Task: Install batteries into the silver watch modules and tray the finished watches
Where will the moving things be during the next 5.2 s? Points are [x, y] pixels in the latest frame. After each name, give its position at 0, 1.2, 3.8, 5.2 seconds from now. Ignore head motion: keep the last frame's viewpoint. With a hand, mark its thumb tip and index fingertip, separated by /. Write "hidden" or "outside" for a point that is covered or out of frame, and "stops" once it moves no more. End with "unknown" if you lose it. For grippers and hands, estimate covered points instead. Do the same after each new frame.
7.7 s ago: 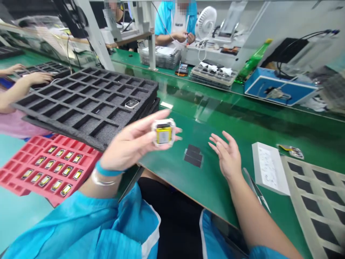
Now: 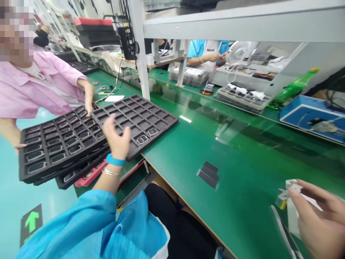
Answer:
silver watch module with battery: [291, 189] hidden [238, 171] [221, 156]
silver watch with black screen: [153, 132] hidden [140, 105] [165, 115]

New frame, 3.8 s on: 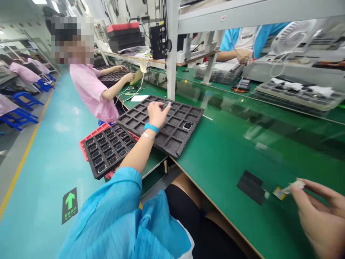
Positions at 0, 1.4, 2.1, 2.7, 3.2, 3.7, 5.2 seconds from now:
silver watch module with battery: [294, 187] [269, 166] [275, 172] [270, 167] [267, 167] [275, 174] [271, 173]
silver watch with black screen: [166, 105] [189, 115] stops
left hand: [167, 108]/[162, 107] [277, 175]/[282, 167] [281, 188]/[277, 167] [278, 173]/[270, 160] [276, 171]/[271, 161] [281, 180]/[274, 168] [281, 188]/[276, 171]

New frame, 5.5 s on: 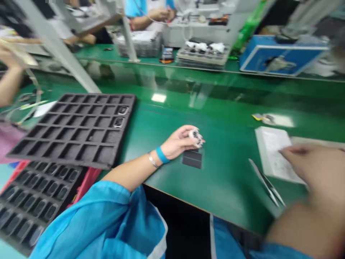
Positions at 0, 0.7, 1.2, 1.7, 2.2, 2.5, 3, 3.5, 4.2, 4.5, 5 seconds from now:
silver watch module with battery: [196, 138] [202, 143] [205, 154] [192, 141] [194, 143] [193, 142] [197, 146] [197, 152] [197, 152] [196, 151] [199, 152]
left hand: [201, 142]/[197, 131] [203, 146]/[203, 135] [208, 156]/[209, 148] [197, 138]/[197, 134] [198, 139]/[197, 136] [197, 139]/[196, 135] [204, 144]/[202, 140] [205, 148]/[206, 144] [202, 147]/[206, 145] [202, 147]/[205, 145] [202, 151]/[207, 146]
right hand: [281, 145]/[285, 152] [221, 150]/[220, 147] [211, 148]/[205, 142] [207, 144]/[203, 144] [200, 148]/[198, 148] [201, 148]/[198, 149] [212, 147]/[217, 151] [199, 150]/[206, 150] [201, 151]/[203, 152] [200, 151]/[202, 151] [206, 145]/[207, 144]

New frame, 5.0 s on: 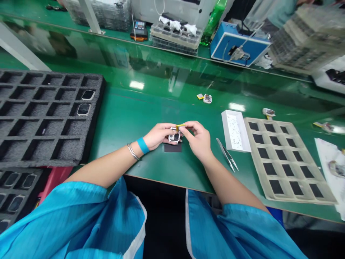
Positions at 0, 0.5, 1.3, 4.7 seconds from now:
silver watch module with battery: [175, 135] [172, 133] [174, 126] hidden
silver watch module with battery: [208, 99] [208, 99] [208, 99] [184, 123]
left hand: [177, 134]/[181, 129] [174, 130]/[178, 125] [180, 128]/[177, 111] [179, 130]/[177, 113]
right hand: [180, 128]/[181, 127] [177, 135]/[170, 131] [174, 132]/[174, 119] [169, 124]/[169, 124]

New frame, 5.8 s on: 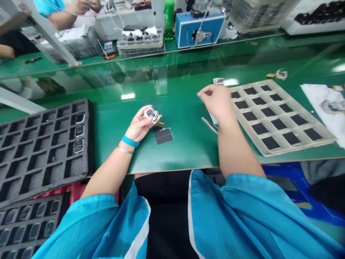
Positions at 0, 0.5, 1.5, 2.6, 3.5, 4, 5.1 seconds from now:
silver watch module with battery: [152, 116] [154, 119] [161, 127] [149, 120] [150, 121] [150, 123] [155, 128]
left hand: [154, 117]/[151, 107] [155, 121]/[154, 112] [161, 129]/[164, 119] [149, 116]/[150, 113] [151, 118]/[151, 115] [151, 118]/[151, 115] [159, 122]/[158, 122]

